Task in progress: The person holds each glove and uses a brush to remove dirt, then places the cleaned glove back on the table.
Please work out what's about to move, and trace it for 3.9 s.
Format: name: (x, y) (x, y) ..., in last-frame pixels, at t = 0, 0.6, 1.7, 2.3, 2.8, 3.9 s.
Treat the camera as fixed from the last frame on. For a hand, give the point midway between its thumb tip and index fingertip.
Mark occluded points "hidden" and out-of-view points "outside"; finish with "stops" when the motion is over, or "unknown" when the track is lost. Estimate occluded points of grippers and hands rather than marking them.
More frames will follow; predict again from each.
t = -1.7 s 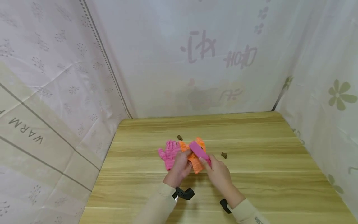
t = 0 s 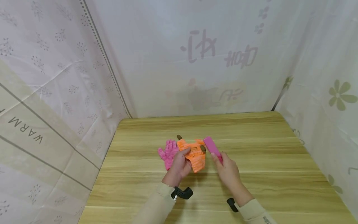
orange knit glove: (195, 155) (195, 156) (196, 155) (207, 168) (208, 170) (208, 159)
pink brush: (213, 149) (208, 150) (220, 148) (221, 148) (223, 149) (233, 154)
left hand: (198, 146) (201, 146) (202, 148) (211, 161) (211, 161) (206, 148)
right hand: (220, 156) (216, 156) (227, 154) (227, 155) (229, 155) (240, 163)

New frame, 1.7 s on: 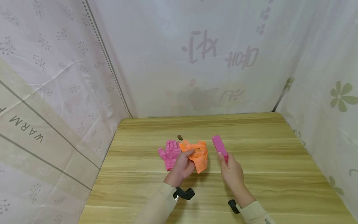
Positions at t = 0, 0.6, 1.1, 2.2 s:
orange knit glove: (197, 155) (208, 168) (208, 170) (209, 160)
pink brush: (220, 148) (222, 149) (224, 149) (234, 154)
left hand: (202, 148) (212, 162) (212, 162) (207, 148)
right hand: (227, 155) (228, 156) (230, 156) (241, 164)

